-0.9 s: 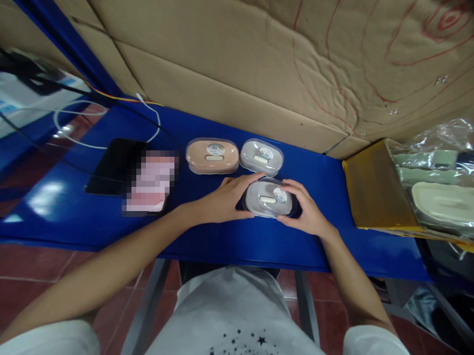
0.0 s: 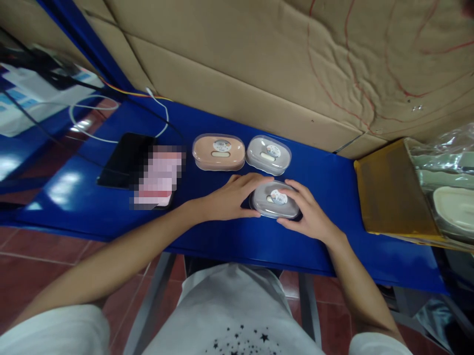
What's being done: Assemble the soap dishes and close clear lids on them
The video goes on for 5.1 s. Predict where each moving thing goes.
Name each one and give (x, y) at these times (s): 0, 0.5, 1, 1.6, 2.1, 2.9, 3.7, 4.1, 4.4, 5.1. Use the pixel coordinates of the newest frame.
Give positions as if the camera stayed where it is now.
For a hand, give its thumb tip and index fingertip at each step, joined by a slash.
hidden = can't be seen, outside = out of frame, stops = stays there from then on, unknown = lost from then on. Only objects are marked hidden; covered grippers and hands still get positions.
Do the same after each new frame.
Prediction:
peach soap dish tray: (218, 155) (219, 154) (224, 173) (239, 216) (244, 217) (228, 181) (225, 181) stops
gray soap dish tray: (268, 157) (268, 157) (268, 157) (268, 157) (268, 157) (268, 157) (268, 157) (278, 177) (285, 198) (284, 201)
gray soap dish tray: (275, 200) (312, 180) (318, 175) (327, 178) stops
clear lid with sticker: (219, 150) (220, 149) (224, 169) (226, 164) (223, 150) stops
clear lid with sticker: (270, 153) (270, 153) (270, 153) (270, 153) (270, 153) (270, 153) (269, 151) (283, 150) (277, 153) (278, 153)
clear lid with sticker: (276, 197) (312, 177) (319, 172) (329, 175) stops
cream soap dish base: hidden hidden hidden hidden hidden (240, 231) (231, 223) stops
left hand: (262, 215)/(275, 180) (241, 169)/(247, 147) (235, 184)/(237, 159) (233, 179)/(234, 153) (244, 235)/(250, 213) (230, 200)/(232, 180) (226, 198)/(237, 189) (271, 196)/(278, 182) (278, 210)/(283, 207) (286, 219)/(287, 211)
right hand: (279, 219)/(278, 191) (314, 194)/(319, 173) (301, 196)/(299, 177) (261, 238)/(253, 223) (266, 233)/(258, 220) (261, 242)/(250, 240) (272, 170)/(270, 146) (287, 164)/(285, 150) (281, 166)/(275, 153) (303, 202)/(296, 190)

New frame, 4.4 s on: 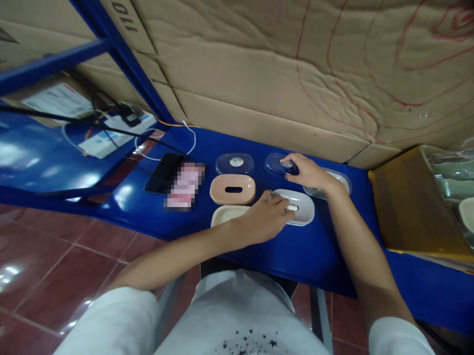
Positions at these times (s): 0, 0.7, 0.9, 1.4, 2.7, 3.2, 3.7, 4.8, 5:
gray soap dish tray: (292, 207) (290, 210) (288, 194) (281, 189) stops
gray soap dish tray: (330, 185) (330, 185) (330, 185) (330, 185) (330, 185) (325, 202) (351, 202) (325, 190) (322, 189)
clear lid with sticker: (331, 182) (331, 182) (331, 182) (331, 182) (320, 173) (318, 167) stops
cream soap dish base: hidden (292, 228) (290, 223) (285, 228) (283, 224) stops
left hand: (282, 218)/(287, 215) (289, 226)/(290, 219) (286, 209)/(287, 203) (279, 203)/(283, 199) (285, 247)/(289, 245) (288, 250)/(290, 246) stops
right hand: (287, 177)/(281, 165) (304, 210)/(297, 198) (303, 223)/(298, 214) (289, 243)/(281, 244) (325, 183)/(321, 172) (320, 217)/(321, 203) (344, 216)/(346, 205) (327, 205)/(320, 195) (324, 204)/(318, 197)

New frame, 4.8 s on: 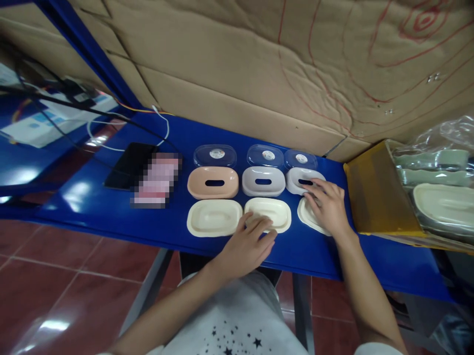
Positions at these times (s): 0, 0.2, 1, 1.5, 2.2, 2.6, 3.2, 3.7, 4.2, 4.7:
peach soap dish tray: (213, 182) (213, 182) (213, 182) (212, 184) (213, 204) (216, 206) (216, 206) (212, 202) stops
clear lid with sticker: (215, 156) (215, 156) (215, 156) (215, 156) (215, 156) (215, 156) (215, 153) (214, 197) (209, 200) (209, 198)
left hand: (272, 241)/(275, 237) (271, 241)/(275, 237) (258, 248)/(268, 240) (199, 238)/(201, 225) (200, 223)/(181, 193) (203, 224)/(201, 203) (204, 225)/(202, 203) (204, 220)/(184, 190) (204, 221)/(188, 193) (204, 219)/(187, 192)
right hand: (307, 195)/(301, 186) (305, 195)/(299, 188) (296, 219)/(305, 225) (238, 201)/(225, 192) (227, 223)/(217, 221) (229, 223)/(219, 223) (220, 170)/(207, 141) (225, 218)/(206, 185) (221, 218)/(200, 191) (219, 217)/(197, 189)

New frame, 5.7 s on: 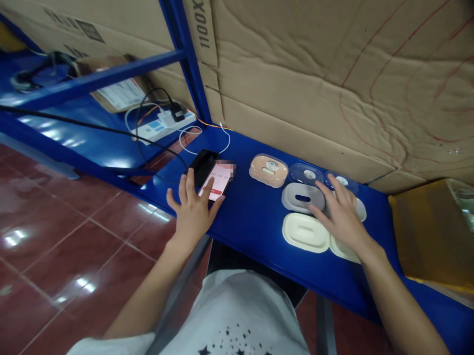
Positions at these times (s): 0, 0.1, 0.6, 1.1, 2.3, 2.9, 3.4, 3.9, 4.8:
gray soap dish tray: (303, 198) (303, 198) (303, 198) (302, 198) (286, 212) stops
clear lid with sticker: (307, 175) (307, 175) (307, 175) (307, 175) (307, 175) (304, 188) (296, 202) (289, 215) (288, 212)
left hand: (220, 196)/(212, 180) (220, 196)/(214, 182) (226, 201)/(211, 179) (292, 250)/(289, 205) (275, 230)/(281, 207) (274, 230)/(280, 204) (275, 231)/(277, 195) (277, 232)/(278, 195) (274, 225)/(279, 199)
right hand: (311, 206)/(314, 182) (319, 211)/(324, 186) (317, 217)/(318, 196) (312, 216)/(308, 202) (301, 231)/(292, 223) (307, 202)/(307, 186) (309, 216)/(302, 199) (298, 234)/(294, 211) (348, 215)/(343, 206)

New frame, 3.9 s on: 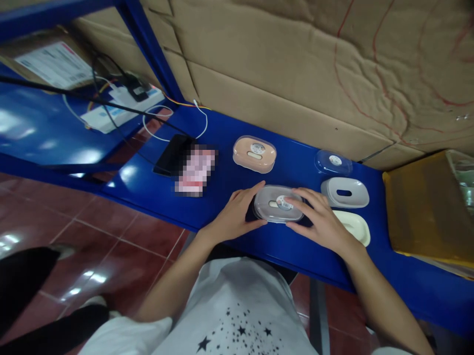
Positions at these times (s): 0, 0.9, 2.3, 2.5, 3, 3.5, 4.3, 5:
gray soap dish tray: (278, 205) (278, 203) (291, 158) stops
gray soap dish tray: (345, 192) (348, 192) (346, 194) (344, 192) (322, 192) (305, 198) (301, 193) (301, 192)
clear lid with sticker: (280, 202) (280, 199) (293, 154) stops
cream soap dish base: (348, 228) (348, 228) (351, 231) (330, 223) (304, 208) hidden hidden hidden
left hand: (267, 221)/(266, 182) (264, 214)/(268, 186) (335, 252)/(336, 237) (317, 235)/(315, 222) (289, 223)/(306, 183) (288, 212)/(303, 180) (285, 204)/(300, 178) (287, 203)/(298, 171)
right hand: (290, 221)/(284, 199) (342, 197)/(337, 188) (356, 198)/(351, 179) (337, 202)/(344, 177) (322, 211)/(325, 183) (304, 217)/(305, 187) (322, 189)/(327, 166) (330, 186)/(337, 165)

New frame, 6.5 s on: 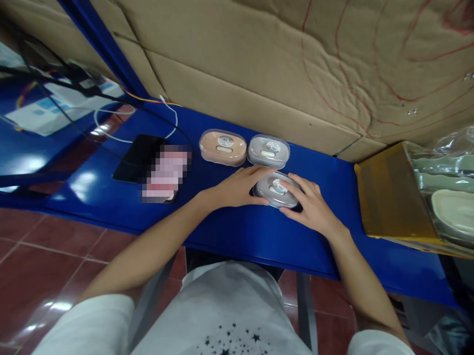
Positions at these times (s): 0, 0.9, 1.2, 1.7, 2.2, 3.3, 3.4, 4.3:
peach soap dish tray: (223, 149) (238, 200) (232, 202) (234, 210) (235, 208) (225, 179) stops
gray soap dish tray: (268, 153) (268, 153) (268, 153) (268, 153) (268, 153) (268, 153) (268, 153) (277, 198)
gray soap dish tray: (276, 191) (318, 178) stops
clear lid with sticker: (224, 145) (238, 198) (230, 165) (226, 160) (223, 161) stops
clear lid with sticker: (278, 187) (319, 175) stops
left hand: (271, 205)/(279, 172) (237, 215)/(244, 194) (237, 185)/(234, 162) (231, 176)/(231, 158) (239, 222)/(244, 202) (230, 198)/(236, 181) (232, 207)/(239, 186) (276, 214)/(279, 204)
right hand: (283, 208)/(280, 181) (303, 195)/(298, 173) (259, 228)/(248, 215) (260, 230)/(247, 218) (263, 228)/(250, 216) (253, 235)/(238, 222) (266, 191)/(257, 171) (271, 166)/(269, 145)

